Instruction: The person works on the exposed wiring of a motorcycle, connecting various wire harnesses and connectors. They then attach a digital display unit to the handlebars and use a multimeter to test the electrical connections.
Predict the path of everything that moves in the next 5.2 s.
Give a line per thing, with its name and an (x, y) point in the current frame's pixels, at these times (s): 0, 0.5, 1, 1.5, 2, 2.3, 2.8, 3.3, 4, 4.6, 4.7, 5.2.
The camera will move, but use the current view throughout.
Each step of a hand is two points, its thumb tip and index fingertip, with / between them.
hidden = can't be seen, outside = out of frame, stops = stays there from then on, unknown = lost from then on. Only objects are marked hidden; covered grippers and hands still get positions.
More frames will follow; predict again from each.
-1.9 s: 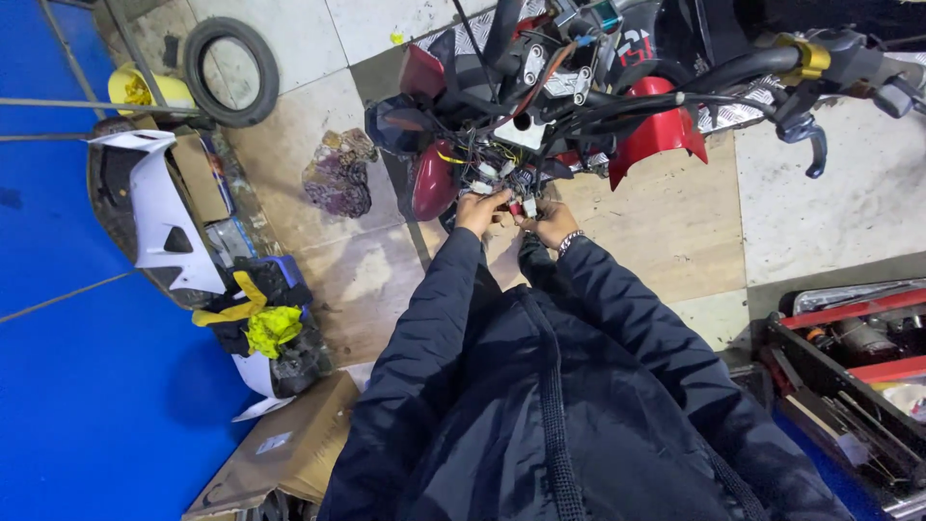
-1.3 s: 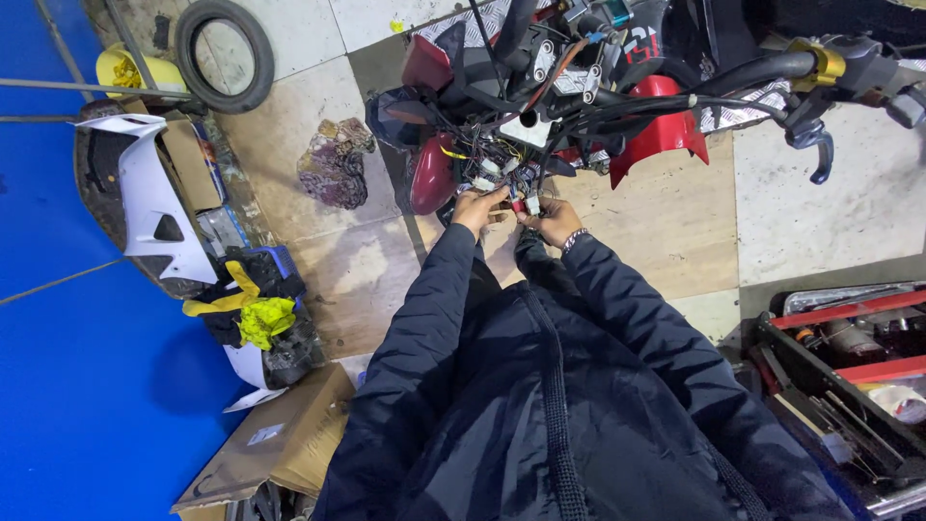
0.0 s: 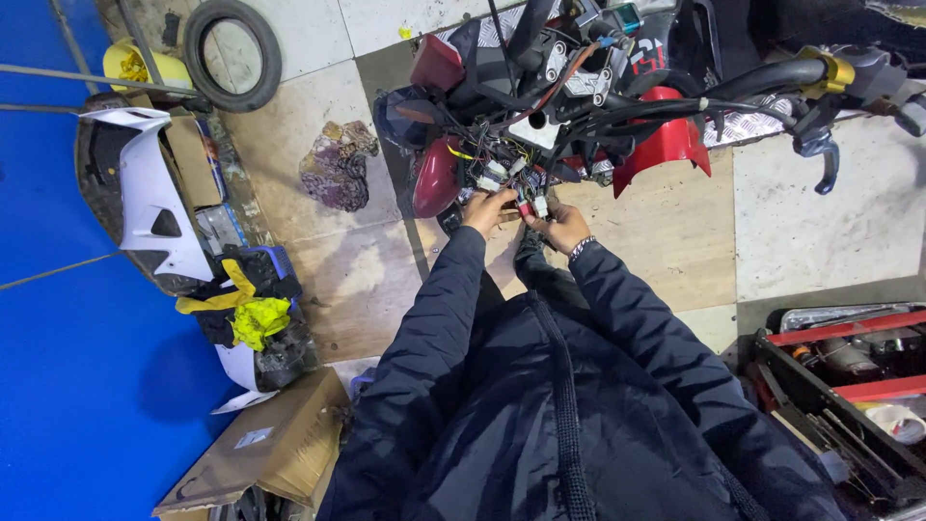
left hand: (521, 192)/(508, 193) (525, 194)/(516, 194) (523, 191)/(511, 194) (529, 191)/(517, 196) (525, 192)/(515, 194) (522, 191)/(513, 198) (514, 192)/(500, 197) (483, 171)/(466, 126) (526, 206)/(519, 199) (537, 237)/(532, 233) (548, 254)/(545, 246) (522, 232)/(521, 233)
right hand: (518, 218)/(526, 213) (518, 218)/(526, 215) (518, 218)/(526, 214) (515, 218)/(525, 218) (516, 217)/(526, 217) (516, 218)/(526, 218) (516, 218)/(525, 218) (516, 218)/(527, 218) (517, 216)/(525, 213) (545, 226)/(553, 211) (546, 226)/(554, 213) (528, 238)/(526, 242)

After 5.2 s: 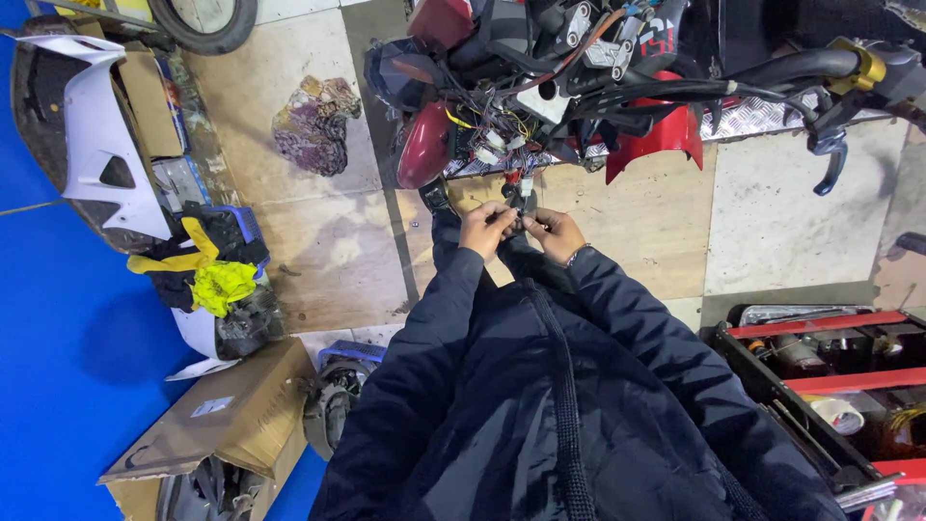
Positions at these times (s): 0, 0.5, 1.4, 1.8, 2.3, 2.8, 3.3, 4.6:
black wire lead with metal tip: (522, 219) (530, 214) (531, 212) (536, 208) (539, 208) (540, 210) (548, 195) (536, 184)
left hand: (515, 210)/(513, 211) (513, 176)/(509, 166) (524, 193)/(516, 172) (521, 195)/(514, 172) (514, 177)/(506, 169) (531, 187)/(526, 170) (532, 187)/(525, 169) (528, 189)/(515, 168)
right hand: (521, 217)/(519, 221) (527, 217)/(525, 221) (532, 210)/(528, 215) (533, 209)/(531, 212) (538, 211)/(534, 214) (550, 215)/(546, 219) (544, 213)/(544, 214) (538, 190)/(536, 197)

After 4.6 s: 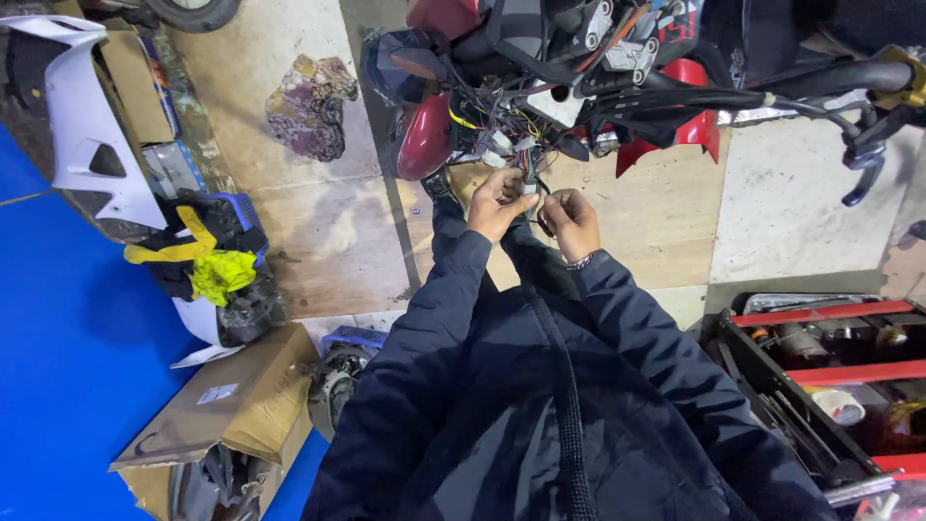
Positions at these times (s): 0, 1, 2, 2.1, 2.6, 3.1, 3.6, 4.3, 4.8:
white plastic wire connector: (530, 190) (534, 192) (543, 187) (544, 185) (539, 188) stops
black wire lead with metal tip: (546, 191) hidden hidden hidden hidden (554, 214) (555, 203) stops
left hand: (537, 196)/(523, 172) (523, 179)/(519, 176) (563, 230)/(562, 227) (565, 232)/(564, 224) (544, 220)/(545, 218) (542, 192)/(541, 175) (539, 182)/(544, 183) (546, 184)/(548, 178) (545, 196)/(542, 178)
right hand: (547, 197)/(545, 205) (538, 195)/(543, 186) (538, 245)/(558, 196) (536, 246)/(553, 195) (540, 235)/(541, 232) (553, 223)/(551, 223) (557, 210)/(554, 215) stops

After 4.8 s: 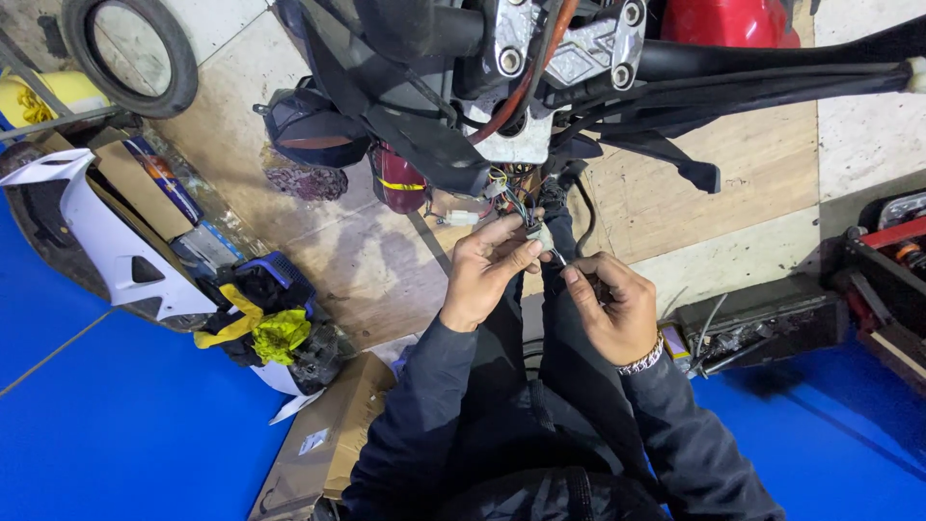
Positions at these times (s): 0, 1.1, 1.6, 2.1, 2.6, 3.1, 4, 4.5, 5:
white plastic wire connector: (540, 237) (537, 236) (531, 245) (529, 243) (520, 231) (523, 229) (538, 237) stops
black wire lead with metal tip: (560, 259) (555, 269) (551, 270) (550, 257) (535, 245) (532, 241) (551, 266) hidden hidden
left hand: (542, 244)/(535, 215) (527, 227)/(533, 231) (522, 239)/(528, 228) (528, 251)/(522, 224) (526, 241)/(519, 215) (523, 239)/(515, 214) (528, 227)/(532, 233) (532, 232)/(535, 230) (534, 233)/(533, 226)
right hand: (567, 267)/(565, 276) (559, 275)/(560, 285) (556, 276)/(558, 288) (553, 263)/(554, 271) (537, 253)/(539, 257) (535, 247)/(535, 254) (552, 273)/(558, 287) (545, 257)/(549, 269) (543, 261)/(557, 257)

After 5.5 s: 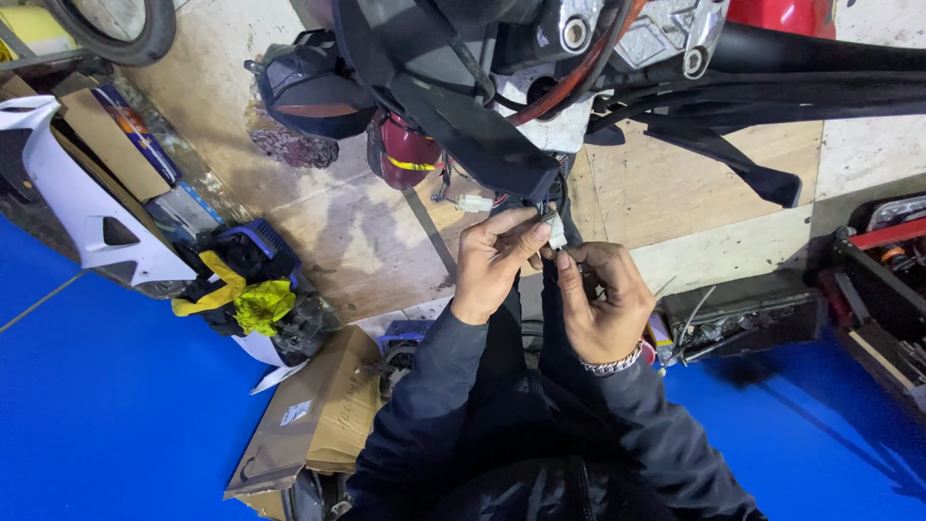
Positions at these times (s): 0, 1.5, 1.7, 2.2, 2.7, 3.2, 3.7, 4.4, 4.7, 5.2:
white plastic wire connector: (554, 230) (545, 234) (554, 231) (556, 235) (570, 246) (584, 243) hidden hidden hidden hidden
small grey wire connector: hidden hidden hidden hidden (562, 214) (546, 216) (536, 220) (542, 221) (542, 222) (529, 245)
left hand: (545, 228)/(545, 213) (546, 200)/(553, 196) (550, 195)/(560, 191) (555, 198)/(565, 197) (549, 193)/(561, 193) (553, 199)/(568, 190) (539, 232)/(517, 223) (553, 262)/(550, 266) (531, 225)/(527, 208) (547, 201)/(553, 209)
right hand: (560, 251)/(565, 257) (558, 218)/(549, 233) (566, 217)/(557, 239) (567, 224)/(556, 249) (581, 232)/(547, 246) (569, 260)/(561, 232) (592, 259)/(637, 196) (555, 280)/(551, 274) (559, 268)/(555, 267) (558, 252)/(553, 262)

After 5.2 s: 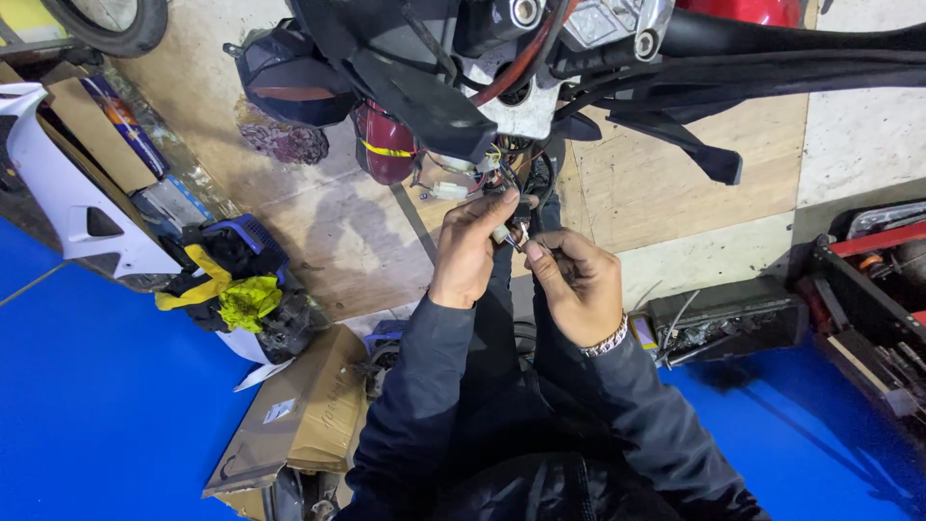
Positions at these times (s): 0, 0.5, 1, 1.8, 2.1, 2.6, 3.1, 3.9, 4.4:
white plastic wire connector: hidden hidden hidden (524, 268) (505, 261) (533, 290) (538, 286) (546, 288) hidden
small grey wire connector: (501, 233) (501, 233) (514, 220) (505, 216) stops
black and silver handlebar unit with cable: hidden hidden hidden (639, 187) (658, 204) (661, 208) (665, 201) (662, 202) (700, 215)
left hand: (519, 190)/(526, 198) (522, 192)/(526, 201) (523, 208)/(524, 200) (524, 269)/(543, 240) (533, 281)/(551, 262) (527, 258)/(547, 242) (528, 247)/(546, 227) (530, 243)/(549, 219) (509, 220)/(513, 211)
right hand: (529, 241)/(525, 251) (531, 236)/(525, 246) (517, 234)/(510, 241) (615, 274)/(605, 262) (703, 238)/(673, 222) (670, 239)/(668, 228) (661, 238)/(669, 218) (656, 242)/(668, 220) (689, 253)/(705, 233)

